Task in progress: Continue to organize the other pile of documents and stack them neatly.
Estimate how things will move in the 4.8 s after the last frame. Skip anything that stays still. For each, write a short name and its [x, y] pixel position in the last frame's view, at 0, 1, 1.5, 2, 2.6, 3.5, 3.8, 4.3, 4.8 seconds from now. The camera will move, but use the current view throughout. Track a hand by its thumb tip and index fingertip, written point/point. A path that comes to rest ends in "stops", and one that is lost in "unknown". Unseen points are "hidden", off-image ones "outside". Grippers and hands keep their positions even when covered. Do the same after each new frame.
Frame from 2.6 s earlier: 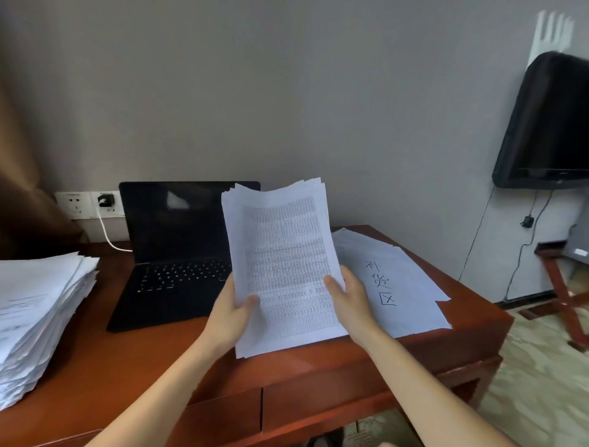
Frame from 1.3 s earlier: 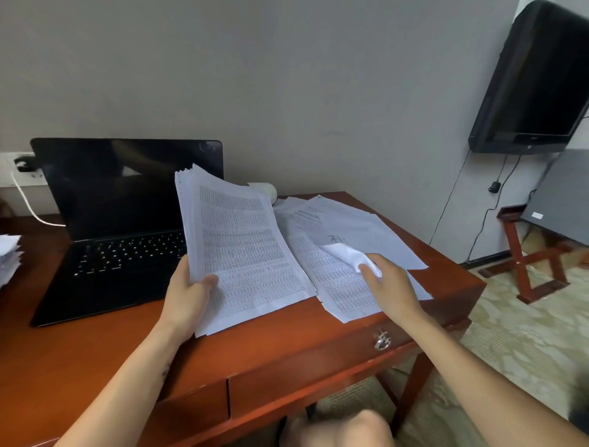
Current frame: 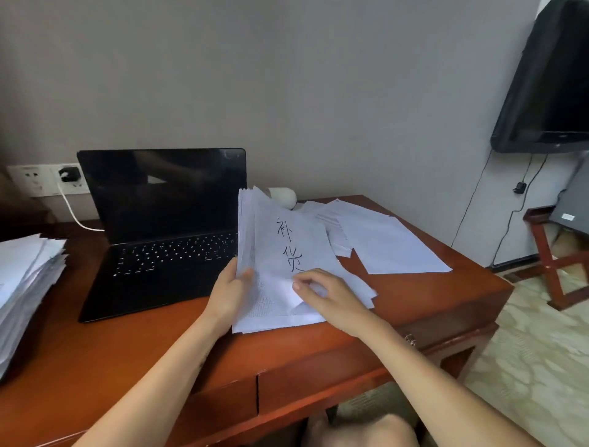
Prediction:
stack of printed documents: [281, 272] [273, 248] [274, 247] [272, 246] [283, 255] [288, 266] [269, 247] stops
sheet with large handwritten characters: [294, 258] [271, 237] [268, 234] [267, 235] [276, 243] hidden hidden hidden hidden
blank white sheet: [394, 244] [396, 240] [350, 223] [351, 225] [333, 205] [286, 255] [273, 237] stops
sheet with printed paragraphs: [329, 221] [329, 221] [329, 221] [329, 221] [329, 221] [329, 221] [343, 215] [339, 219] [350, 206]
left hand: [250, 271]/[260, 260] [242, 259]/[246, 240] [241, 260]/[245, 240] [240, 261]/[245, 239] [248, 267]/[252, 247] [264, 265]/[260, 251] [242, 257]/[239, 240] stops
right hand: [296, 283]/[291, 285] [375, 242]/[380, 248] [327, 237]/[338, 230] [339, 235]/[349, 216] [349, 228]/[361, 212] [316, 264]/[319, 251] [335, 235]/[342, 222] [338, 235]/[345, 230] [371, 228]/[367, 240]

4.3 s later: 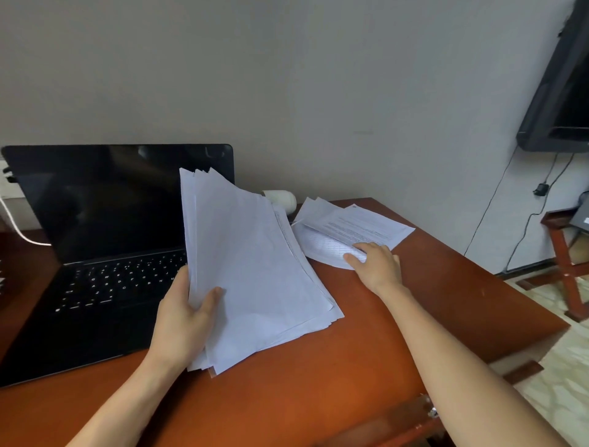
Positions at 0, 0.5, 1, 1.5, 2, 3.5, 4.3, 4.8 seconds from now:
stack of printed documents: [253, 272] [256, 277] [270, 309] [270, 294] [247, 277] [286, 316] [347, 253] [361, 275]
sheet with printed paragraphs: [350, 235] [366, 223] [283, 291] [276, 283] [250, 265] hidden hidden hidden
sheet with printed table: hidden [342, 248] [342, 248] [342, 248] [338, 239] [294, 306] [355, 257] [363, 277]
left hand: [218, 287]/[214, 266] [221, 288]/[216, 266] [229, 283]/[242, 280] [232, 295]/[231, 276] [211, 285]/[208, 265] [254, 312]/[250, 289] [292, 276]/[283, 245] [304, 233]/[271, 217]
right hand: [347, 252]/[355, 244] [391, 248]/[385, 263] [341, 329]/[319, 330] [364, 278]/[349, 270] [340, 260]/[350, 258] [335, 316]/[339, 290] [392, 267]/[398, 243] [414, 255]/[423, 227]

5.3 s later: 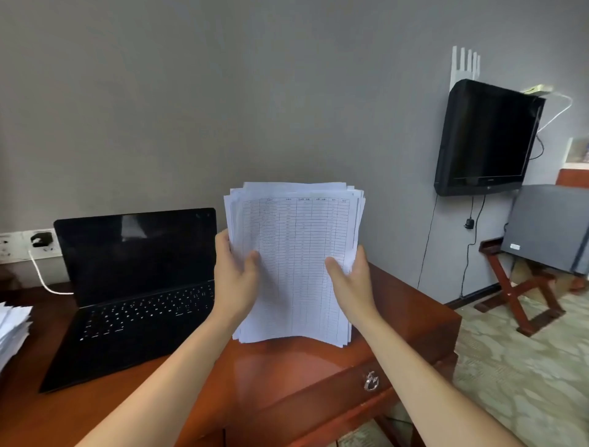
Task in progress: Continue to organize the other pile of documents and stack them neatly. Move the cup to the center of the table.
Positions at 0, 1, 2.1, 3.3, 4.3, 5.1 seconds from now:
stack of printed documents: [294, 263] [158, 298] outside outside outside hidden
sheet with printed table: [299, 265] [152, 302] outside outside hidden hidden
left hand: [253, 254]/[239, 232] [99, 308]/[86, 285] outside outside [245, 261]/[237, 244] [250, 251]/[251, 236]
right hand: [329, 262]/[336, 241] [204, 292]/[203, 271] outside [102, 343]/[94, 333] [270, 252]/[267, 240] [260, 255]/[261, 234]

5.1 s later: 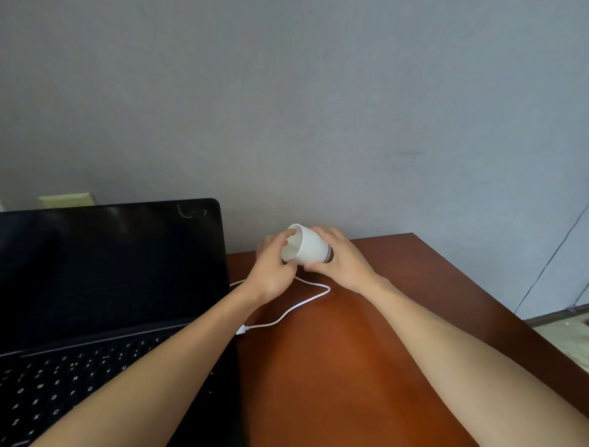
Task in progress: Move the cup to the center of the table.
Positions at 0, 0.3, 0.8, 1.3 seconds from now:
white ceramic mug: [306, 246] [341, 245] [388, 248] [398, 241]
left hand: [288, 262]/[292, 232] [324, 274]/[311, 235] [377, 259]/[377, 231] [391, 253]/[386, 223]
right hand: [304, 268]/[309, 230] [343, 268]/[349, 232] [393, 263]/[402, 243] [404, 249]/[407, 236]

